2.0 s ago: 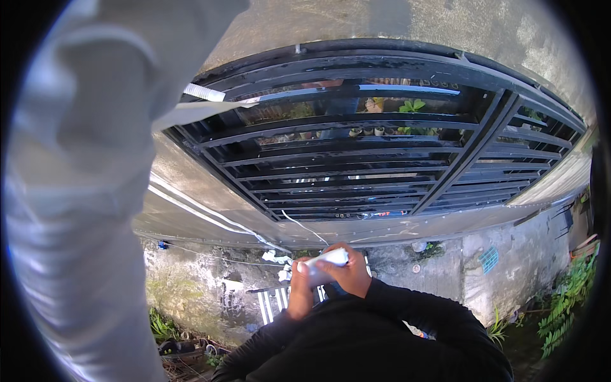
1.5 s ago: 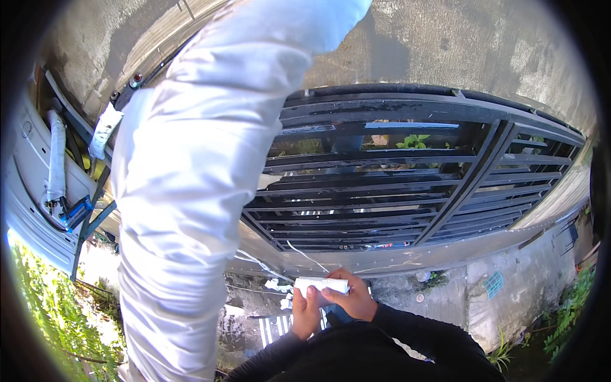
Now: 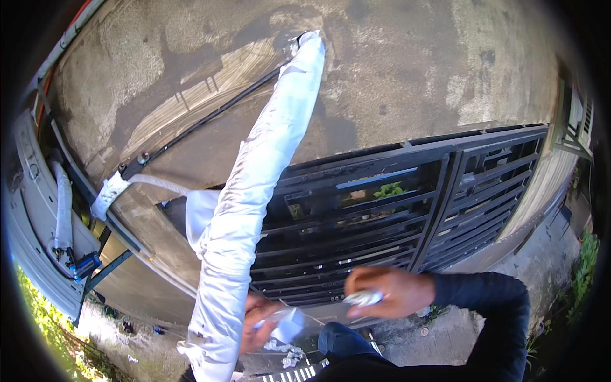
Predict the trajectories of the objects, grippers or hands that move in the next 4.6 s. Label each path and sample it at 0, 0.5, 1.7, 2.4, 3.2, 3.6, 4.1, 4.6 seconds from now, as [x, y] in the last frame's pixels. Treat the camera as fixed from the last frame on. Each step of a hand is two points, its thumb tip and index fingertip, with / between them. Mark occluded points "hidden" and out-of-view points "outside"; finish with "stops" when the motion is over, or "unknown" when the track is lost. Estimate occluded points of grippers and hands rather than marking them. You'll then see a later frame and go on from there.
white tape-wrapped pipe bundle: [246, 196] [246, 196] [253, 161] [242, 178] [248, 198] [257, 170] [281, 176] [309, 196]
white tape roll with hollow core: [364, 298] [376, 217] [402, 194] [402, 183] [400, 174] stops
small flattened roll of white tape: hidden [396, 224] [408, 210] [409, 197] [240, 263] [263, 220] [281, 196] [293, 167]
left hand: [274, 316]/[272, 305] [287, 257]/[224, 199] [287, 150]/[283, 104] [300, 112]/[286, 90] [264, 123]/[285, 100] [277, 126]/[287, 105] [299, 123]/[307, 99] [308, 183]/[291, 150]
right hand: [353, 321]/[361, 306] [373, 231]/[379, 218] [393, 203]/[403, 191] [394, 198]/[408, 191] [225, 229]/[215, 194] [250, 194]/[243, 168] [263, 200]/[255, 168] [270, 177]/[260, 158]

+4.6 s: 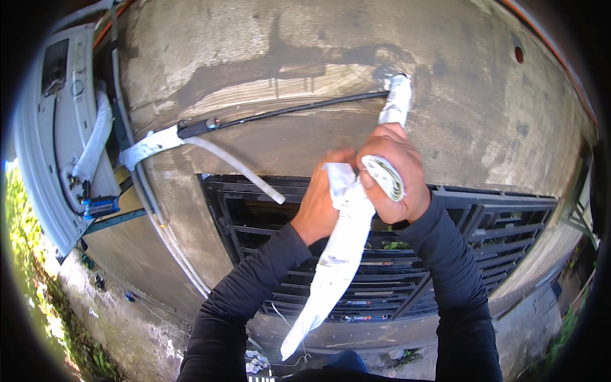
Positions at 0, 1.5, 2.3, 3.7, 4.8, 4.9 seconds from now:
white tape-wrapped pipe bundle: [355, 210] [182, 345] [278, 220] [310, 179] [348, 183] [338, 183]
small flattened roll of white tape: [384, 178] [326, 205] [363, 171] [374, 249] [378, 234] [379, 232]
left hand: [364, 197]/[357, 166] [327, 242]/[322, 225] [338, 237]/[324, 229] [335, 241]/[324, 233] [398, 127]/[397, 129] [389, 120]/[389, 133]
right hand: [360, 181]/[360, 162] [339, 188]/[347, 155] [345, 197]/[354, 158] [372, 253]/[379, 242] [373, 235]/[379, 232] [373, 235]/[379, 232]

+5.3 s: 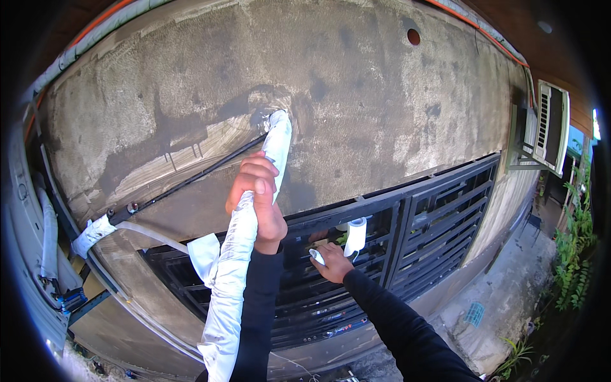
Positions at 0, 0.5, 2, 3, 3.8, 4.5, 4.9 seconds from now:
white tape-wrapped pipe bundle: [239, 237] [233, 242] [250, 241] [230, 237] [224, 231] [225, 229] [231, 236]
small flattened roll of white tape: [317, 256] [315, 255] [310, 226] [384, 192] [380, 196] [380, 199] hidden
left hand: [263, 181]/[268, 189] [262, 179]/[266, 186] [271, 181]/[275, 187] [270, 181]/[272, 182] [267, 183]/[264, 179] [272, 186]/[263, 180] [275, 183]/[268, 179]
right hand: [313, 259]/[317, 253] [311, 258]/[316, 253] [299, 228]/[302, 229] [386, 203]/[383, 182] [389, 208]/[384, 197] [382, 212]/[381, 187] [347, 191]/[348, 172]

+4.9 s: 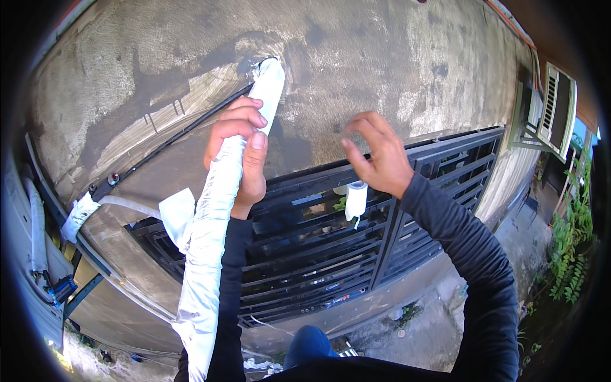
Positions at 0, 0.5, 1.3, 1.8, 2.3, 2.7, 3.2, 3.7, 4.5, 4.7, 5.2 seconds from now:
white tape-wrapped pipe bundle: [218, 201] [215, 205] [213, 199] [210, 196] [210, 192] [210, 192] [253, 205] [270, 192] [238, 209] [231, 211] [213, 233]
left hand: [264, 133]/[256, 129] [252, 121]/[253, 128] [248, 135]/[249, 140] [249, 135]/[249, 136] [248, 132]/[248, 134] [248, 130]/[248, 133] [282, 124]/[266, 129] [295, 123]/[272, 133] [278, 142]/[267, 139] [267, 180]/[244, 162] [257, 237]/[229, 226]
right hand: [347, 148]/[349, 126] [258, 118]/[247, 94] [259, 122]/[246, 105] [257, 121]/[245, 104] [255, 119]/[244, 102] [254, 119]/[243, 102] [261, 121]/[256, 99] [267, 110]/[267, 94] [263, 124]/[255, 104] [266, 125]/[248, 98] [236, 167]/[226, 140]

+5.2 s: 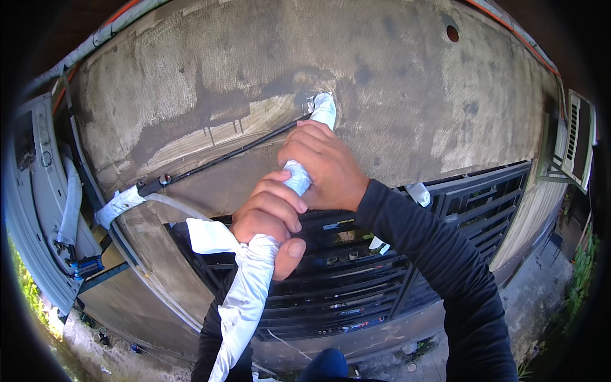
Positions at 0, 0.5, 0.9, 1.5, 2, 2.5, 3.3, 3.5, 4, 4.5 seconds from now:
white tape-wrapped pipe bundle: [265, 239] [264, 235] [263, 233] [272, 236] [280, 238] [282, 240] [277, 241] [275, 240] [275, 238] [270, 237]
left hand: [307, 245]/[285, 233] [306, 236]/[287, 234] [301, 234]/[283, 232] [309, 238]/[289, 237] [321, 244]/[301, 241] [323, 243]/[303, 241] [315, 243]/[297, 241] [316, 241]/[297, 239] [319, 240]/[297, 234] [316, 234]/[295, 231]
right hand: [289, 186]/[284, 162] [292, 188]/[286, 163] [291, 188]/[285, 161] [298, 187]/[288, 164] [301, 189]/[292, 167] [302, 188]/[293, 169] [301, 189]/[291, 168] [300, 187]/[290, 166] [295, 185]/[290, 161] [296, 183]/[290, 157]

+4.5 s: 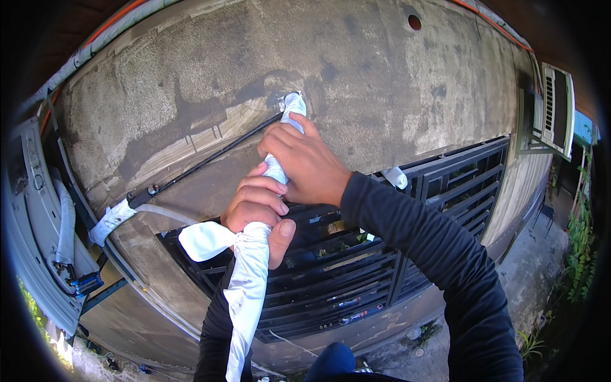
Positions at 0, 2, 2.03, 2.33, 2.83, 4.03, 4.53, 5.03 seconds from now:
white tape-wrapped pipe bundle: [256, 229] [290, 240] [291, 240] [287, 227] [283, 229] stops
left hand: [295, 219]/[277, 218] [317, 236]/[298, 229] [316, 236]/[297, 226] [263, 210]/[263, 183] [277, 188]/[297, 201] [301, 158]/[301, 171] stops
right hand: [275, 178]/[266, 154] [293, 188]/[276, 163] [295, 188]/[276, 163] [311, 172]/[310, 133] [293, 134]/[286, 144] [284, 120]/[283, 126] stops

